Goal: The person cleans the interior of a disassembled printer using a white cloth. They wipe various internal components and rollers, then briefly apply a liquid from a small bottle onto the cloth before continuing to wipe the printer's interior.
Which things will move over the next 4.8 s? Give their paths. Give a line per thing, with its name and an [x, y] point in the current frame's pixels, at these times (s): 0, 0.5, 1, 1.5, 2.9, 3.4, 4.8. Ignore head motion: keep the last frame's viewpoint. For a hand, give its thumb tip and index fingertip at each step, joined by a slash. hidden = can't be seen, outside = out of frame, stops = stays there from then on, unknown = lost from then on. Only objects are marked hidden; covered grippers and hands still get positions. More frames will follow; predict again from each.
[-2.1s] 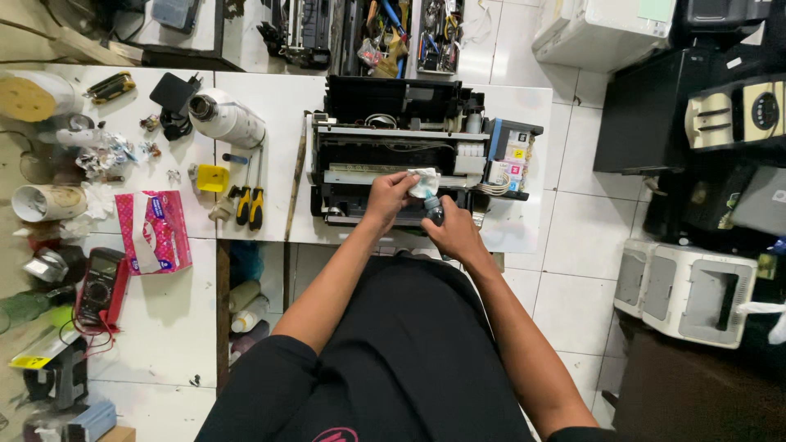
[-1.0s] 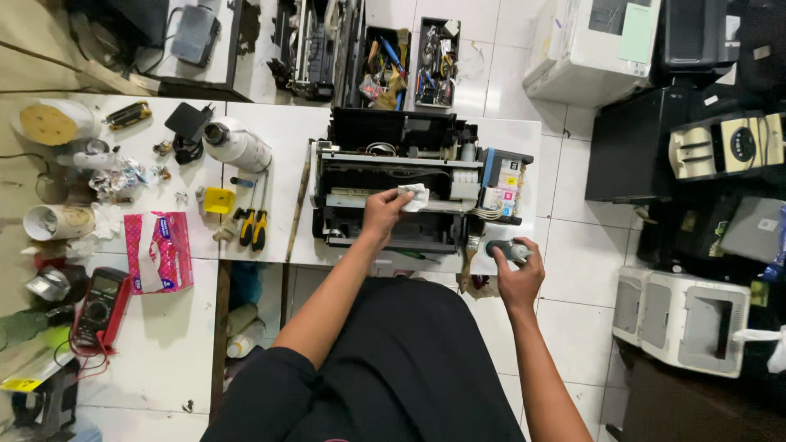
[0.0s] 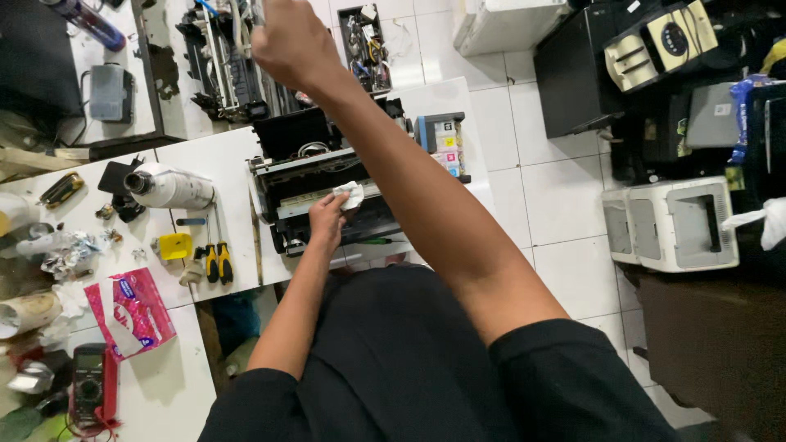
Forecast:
white cloth: [350, 194] [350, 196] [354, 200] [375, 188] [341, 177] [344, 176] [379, 146]
thin black printer belt: [342, 169] [342, 169] [342, 169] [342, 178] [339, 173] [343, 173] [359, 169]
left hand: [348, 192]/[347, 190] [344, 194]/[345, 192] [351, 192]/[350, 190] [339, 187]/[334, 181] [345, 175]/[339, 182] [347, 173]/[343, 178] [337, 173]/[324, 174]
right hand: [268, 32]/[262, 29] [262, 22]/[280, 42] [354, 198]/[361, 188] [378, 188]/[383, 179] [337, 181]/[340, 181] [342, 183]/[344, 183] [384, 148]/[383, 141]

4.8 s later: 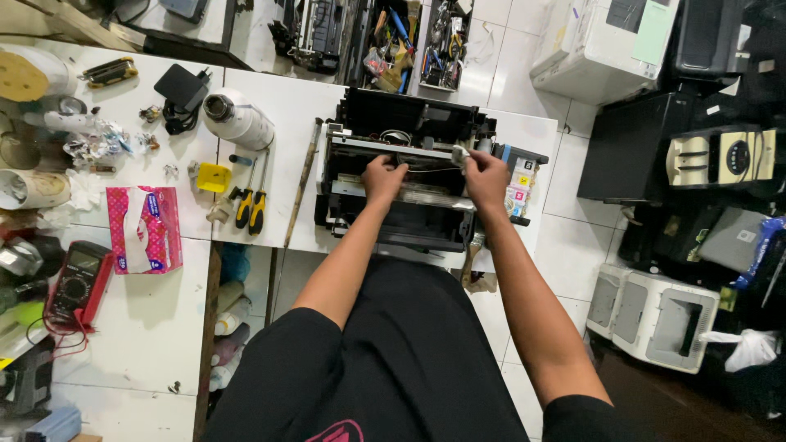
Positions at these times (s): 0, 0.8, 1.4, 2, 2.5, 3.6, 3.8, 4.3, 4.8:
white cloth: [461, 155] [440, 189] [423, 174] [433, 168] [435, 167] [439, 166] [418, 167] [436, 170] [423, 165]
left hand: [406, 165]/[389, 159] [416, 175]/[417, 162] [414, 176]/[415, 181] [419, 178]/[420, 175] [418, 176]/[419, 175] [417, 175]/[417, 172] [413, 172]/[416, 171] [403, 171]/[405, 168] [406, 163]/[407, 160]
right hand: [465, 158]/[465, 151] [447, 187]/[454, 182] [425, 172]/[431, 170] [437, 168]/[438, 169] [438, 169]/[440, 168] [444, 169]/[447, 170] [422, 170]/[424, 167] [442, 173]/[443, 174] [424, 169]/[426, 167]

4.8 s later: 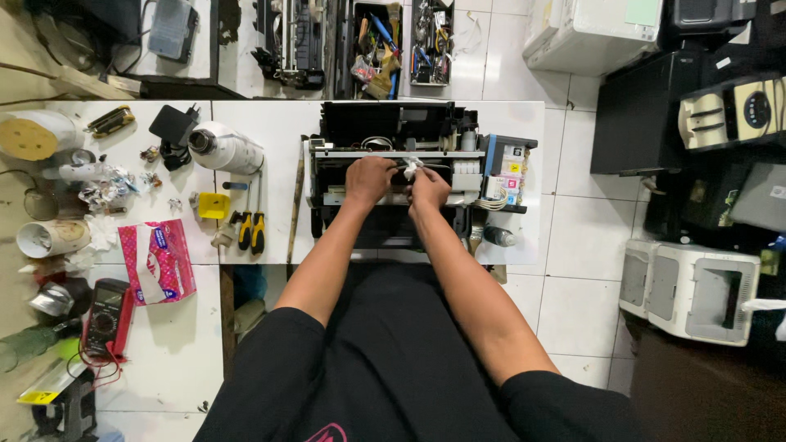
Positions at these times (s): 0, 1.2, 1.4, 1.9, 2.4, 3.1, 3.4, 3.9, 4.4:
white cloth: [413, 167] [418, 167] [410, 167] [410, 169] [400, 171] [423, 169] [397, 172] [403, 173] [405, 175]
right hand: [414, 171]/[417, 168] [421, 167]/[423, 167] [417, 168]/[416, 163] [415, 168]/[413, 168] [404, 173]/[405, 172] [427, 170]/[427, 169] [403, 172]/[401, 172] [407, 172]/[407, 171] [410, 176]/[407, 175]

